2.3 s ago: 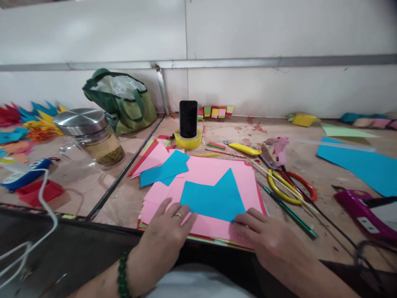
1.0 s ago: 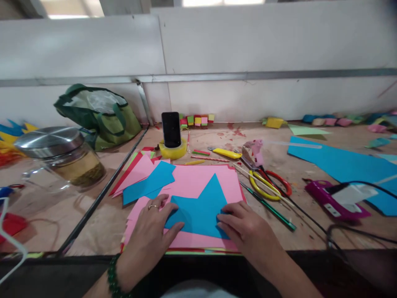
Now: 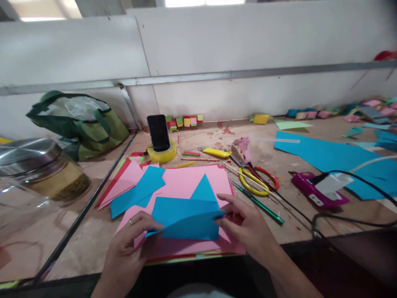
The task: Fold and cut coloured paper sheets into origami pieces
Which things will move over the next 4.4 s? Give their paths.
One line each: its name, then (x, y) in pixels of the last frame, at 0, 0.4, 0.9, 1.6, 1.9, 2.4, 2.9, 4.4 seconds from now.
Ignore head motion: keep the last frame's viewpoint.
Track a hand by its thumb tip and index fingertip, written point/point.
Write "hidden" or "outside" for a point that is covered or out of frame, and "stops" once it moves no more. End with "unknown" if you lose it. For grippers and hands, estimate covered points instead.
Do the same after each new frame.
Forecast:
blue square paper sheet: (185, 219) (189, 218) (177, 215) (172, 260) (187, 242) (207, 235) (202, 218) (204, 227)
left hand: (157, 230)/(163, 232) (155, 234)/(155, 230) (153, 236)/(131, 210) (146, 268)/(173, 244) (170, 291)/(171, 232) (173, 250)/(193, 240) (179, 227)/(174, 240) (184, 223)/(183, 208)
right hand: (217, 218)/(215, 196) (222, 214)/(218, 211) (206, 226)/(206, 195) (202, 243)/(190, 250) (221, 230)/(213, 237) (228, 224)/(217, 222) (227, 227)/(219, 227) (220, 211)/(220, 192)

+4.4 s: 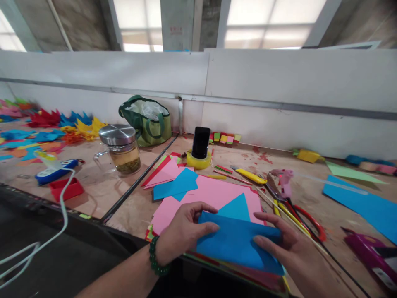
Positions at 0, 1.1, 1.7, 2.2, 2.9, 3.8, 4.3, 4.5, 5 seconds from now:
blue square paper sheet: (236, 242) (229, 238) (226, 238) (227, 236) (216, 230) (214, 227) (218, 232) (220, 233) (214, 229)
left hand: (222, 227)/(218, 215) (208, 220)/(199, 221) (203, 219)/(194, 220) (202, 215)/(194, 220) (194, 212)/(194, 213) (196, 235)/(213, 245) (193, 236)/(211, 248) (191, 237)/(213, 248) (182, 241)/(207, 250)
right hand: (254, 234)/(253, 216) (262, 229)/(265, 213) (258, 228)/(256, 218) (256, 228)/(260, 228) (236, 220)/(237, 214) (226, 242)/(211, 246) unknown

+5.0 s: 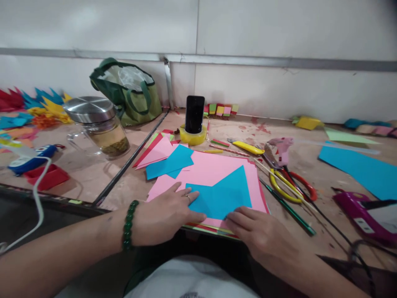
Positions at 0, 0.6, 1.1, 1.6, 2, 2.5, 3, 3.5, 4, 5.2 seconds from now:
blue square paper sheet: (212, 201) (210, 202) (213, 202) (210, 204) (212, 205) (213, 203) (216, 197) (215, 188) (214, 186) (212, 201)
left hand: (179, 215)/(205, 220) (161, 220)/(188, 219) (191, 208)/(193, 181) (200, 210)/(193, 166) (190, 187)/(199, 176) (186, 195)/(192, 183) (195, 220)/(203, 205) (189, 195)/(184, 202) (195, 202)/(209, 194) (199, 229)/(207, 227)
right hand: (238, 227)/(225, 230) (241, 228)/(231, 229) (233, 208)/(231, 186) (229, 194)/(223, 198) (240, 192)/(224, 187) (248, 206)/(234, 205) (248, 217)/(229, 210) (237, 195)/(237, 179) (236, 194)/(226, 187) (238, 231)/(225, 222)

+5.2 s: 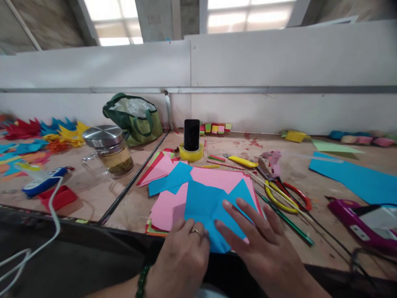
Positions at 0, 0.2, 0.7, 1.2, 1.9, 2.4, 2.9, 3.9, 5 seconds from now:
blue square paper sheet: (210, 213) (214, 219) (218, 207) (220, 207) (220, 218) (221, 221) (225, 226) (219, 232) (214, 208)
left hand: (199, 242)/(207, 240) (201, 254)/(214, 234) (200, 210)/(193, 220) (204, 207)/(198, 214) (203, 219)/(197, 227) (221, 229)/(213, 198) (220, 211)/(215, 213) (222, 209)/(220, 216) (220, 241)/(218, 229)
right hand: (233, 238)/(221, 231) (244, 228)/(234, 231) (243, 221)/(242, 224) (229, 208)/(236, 192) (229, 219)/(237, 203) (233, 222)/(233, 214) (236, 219)/(234, 205) (224, 217)/(235, 233) (225, 194)/(226, 198)

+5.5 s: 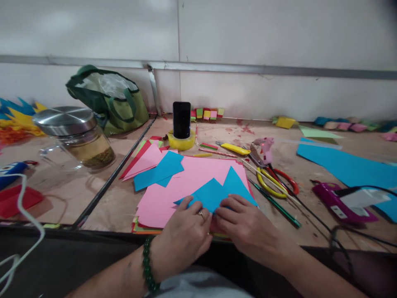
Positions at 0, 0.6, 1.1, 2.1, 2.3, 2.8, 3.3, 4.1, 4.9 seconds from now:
blue square paper sheet: (211, 196) (214, 201) (214, 203) (203, 196) (204, 195) (212, 194) (218, 212) (203, 202) (206, 203)
left hand: (213, 233)/(211, 222) (209, 235)/(211, 219) (173, 226)/(180, 214) (158, 224)/(163, 212) (165, 210)/(167, 208) (192, 205)/(194, 190) (192, 223)/(207, 212) (183, 204)/(185, 220) (179, 190)/(181, 189)
right hand: (217, 225)/(218, 227) (263, 232)/(252, 235) (274, 232)/(258, 232) (225, 216)/(217, 214) (225, 218)/(217, 213) (234, 216)/(239, 191) (235, 202)/(239, 203) (234, 211)/(225, 216) (240, 219)/(223, 222)

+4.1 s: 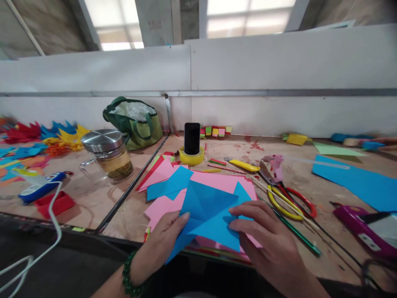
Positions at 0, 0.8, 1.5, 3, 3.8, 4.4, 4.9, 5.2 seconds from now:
blue square paper sheet: (210, 215) (213, 219) (215, 232) (217, 211) (218, 216) (215, 232) (213, 226) (220, 218)
left hand: (192, 215)/(193, 233) (188, 203)/(190, 203) (183, 221)/(200, 217) (210, 238)/(219, 226) (201, 223)/(201, 198) (186, 243)/(197, 221) (188, 226)/(188, 197) (178, 218)/(196, 205)
right hand: (240, 226)/(231, 230) (249, 238)/(230, 239) (253, 250)/(237, 244) (238, 236)/(225, 235) (266, 245)/(248, 241) (242, 227)/(229, 222) (237, 227)/(221, 217) (247, 243)/(241, 246)

